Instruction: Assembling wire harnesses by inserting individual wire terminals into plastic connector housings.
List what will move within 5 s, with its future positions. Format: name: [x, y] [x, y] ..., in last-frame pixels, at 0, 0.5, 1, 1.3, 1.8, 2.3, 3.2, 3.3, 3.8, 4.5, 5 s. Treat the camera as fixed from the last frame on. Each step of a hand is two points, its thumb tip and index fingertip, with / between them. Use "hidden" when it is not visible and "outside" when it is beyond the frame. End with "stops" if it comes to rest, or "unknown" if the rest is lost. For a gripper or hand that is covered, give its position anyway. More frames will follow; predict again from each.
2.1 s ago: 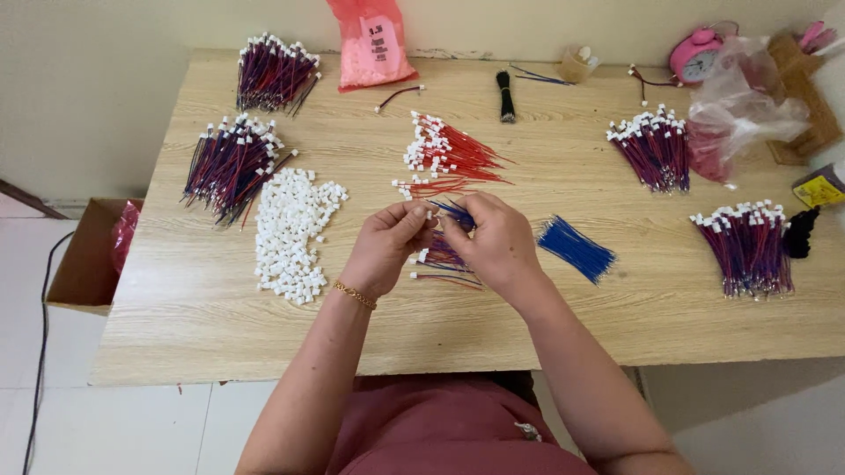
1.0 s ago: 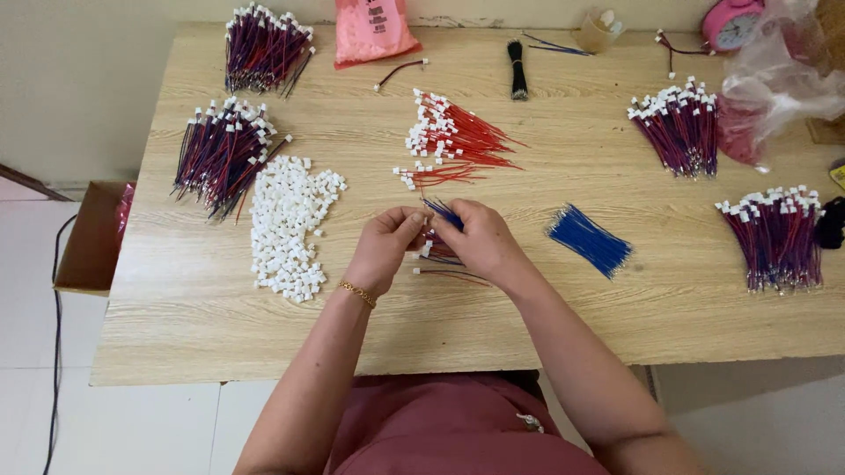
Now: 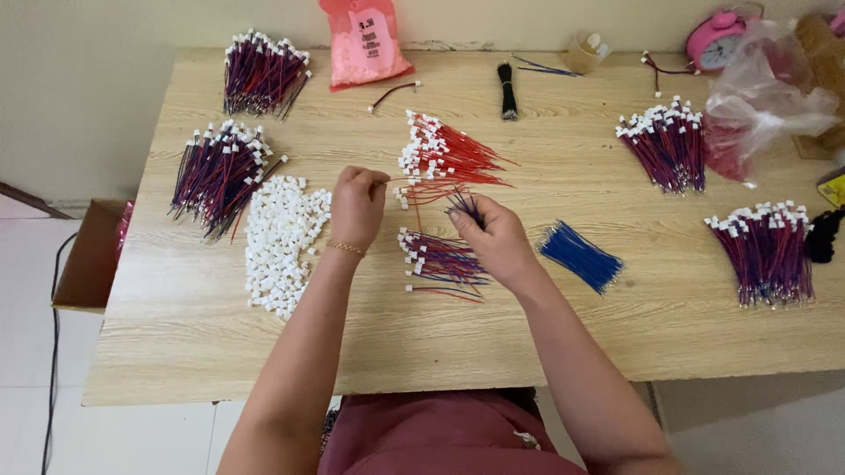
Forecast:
small bunch of blue wires: [470, 212] [468, 228] [454, 234] [453, 231] [448, 232] [479, 203] [474, 194] [475, 194] [479, 214] [479, 228] [477, 231]
red wire with white connector: [400, 179] [426, 222] [423, 234] [424, 235] [427, 236] [436, 244] hidden hidden hidden hidden hidden
red wire with white connector: hidden hidden hidden hidden hidden hidden [440, 189] [441, 185] [457, 206] [448, 224] [443, 228]
left hand: [386, 190]/[389, 184] [420, 228]/[428, 217] [416, 233]/[420, 217] [417, 235]/[419, 221] [422, 235]/[424, 224] [401, 226]/[405, 216] [425, 185]/[423, 180] [425, 183]/[423, 177] [453, 210]/[455, 199] [444, 223]/[451, 214] [436, 224]/[445, 215]
right hand: [454, 212]/[454, 215] [447, 233]/[449, 228] [438, 240]/[441, 237] [437, 238]/[444, 237] [435, 235]/[445, 236] [464, 207]/[455, 211] [477, 196]/[473, 200] [478, 196]/[474, 200] [475, 211]/[473, 211] [465, 229]/[463, 226] [460, 232]/[463, 227]

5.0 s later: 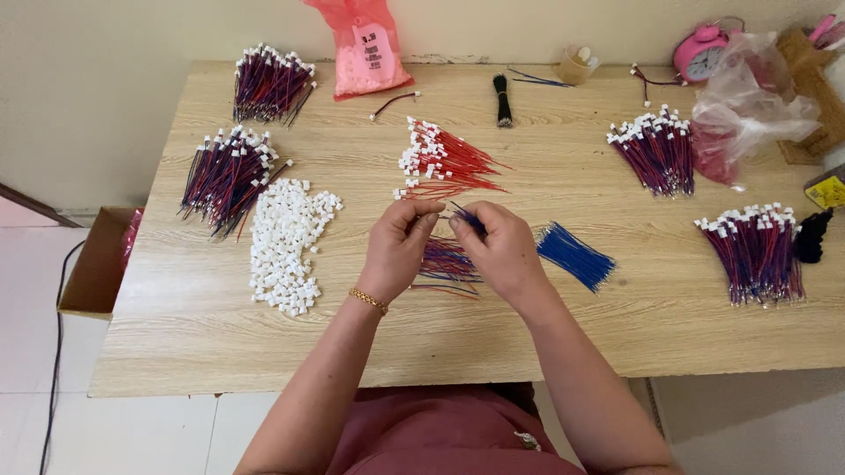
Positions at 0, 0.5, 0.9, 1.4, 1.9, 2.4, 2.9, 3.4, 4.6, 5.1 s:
small bunch of blue wires: [471, 220] [471, 215] [471, 215] [460, 222] [482, 199] [481, 198] [481, 199] [472, 218] [472, 217] [466, 220]
red wire with white connector: hidden hidden hidden hidden hidden [439, 188] [442, 178] [453, 211] [439, 219] [437, 219]
left hand: [433, 215]/[441, 207] [431, 213]/[437, 199] [431, 214]/[438, 201] [433, 223]/[437, 213] [416, 223]/[418, 215] [423, 185]/[418, 179] [427, 182]/[427, 173] [449, 213]/[451, 204] [433, 216]/[438, 203] [427, 217]/[433, 206]
right hand: [455, 222]/[458, 218] [457, 213]/[462, 210] [457, 216]/[462, 213] [447, 225]/[453, 219] [467, 198]/[462, 204] [477, 195]/[474, 198] [475, 200]/[473, 198] [464, 220]/[461, 217] [457, 217]/[457, 215] [452, 221]/[453, 219]

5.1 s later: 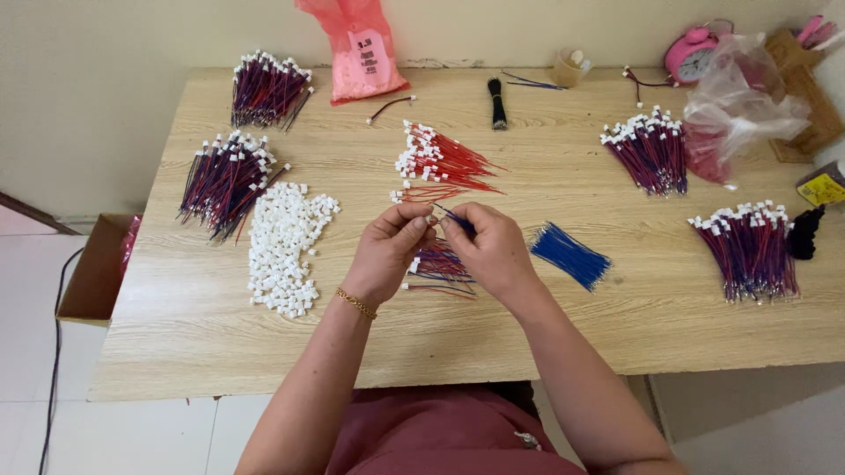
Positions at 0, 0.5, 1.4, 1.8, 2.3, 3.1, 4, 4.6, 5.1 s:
small bunch of blue wires: [459, 222] [453, 225] [479, 202] [478, 204] [481, 204] [460, 227] [466, 234] [468, 232] [461, 236]
red wire with white connector: hidden hidden [437, 195] [437, 193] [431, 179] [442, 224] [435, 230] stops
left hand: [421, 220]/[428, 209] [428, 224]/[433, 215] [411, 192]/[406, 186] [414, 190]/[413, 186] [409, 179]/[411, 173] [437, 225]/[440, 220] [426, 224]/[436, 217] [426, 225]/[436, 219] [431, 229]/[438, 225]
right hand: [446, 222]/[447, 221] [440, 225]/[445, 224] [476, 200]/[476, 204] [473, 203]/[472, 207] [474, 202]/[470, 198] [450, 226]/[446, 230] [451, 231]/[455, 230] [452, 235]/[457, 234] [446, 235]/[449, 234]

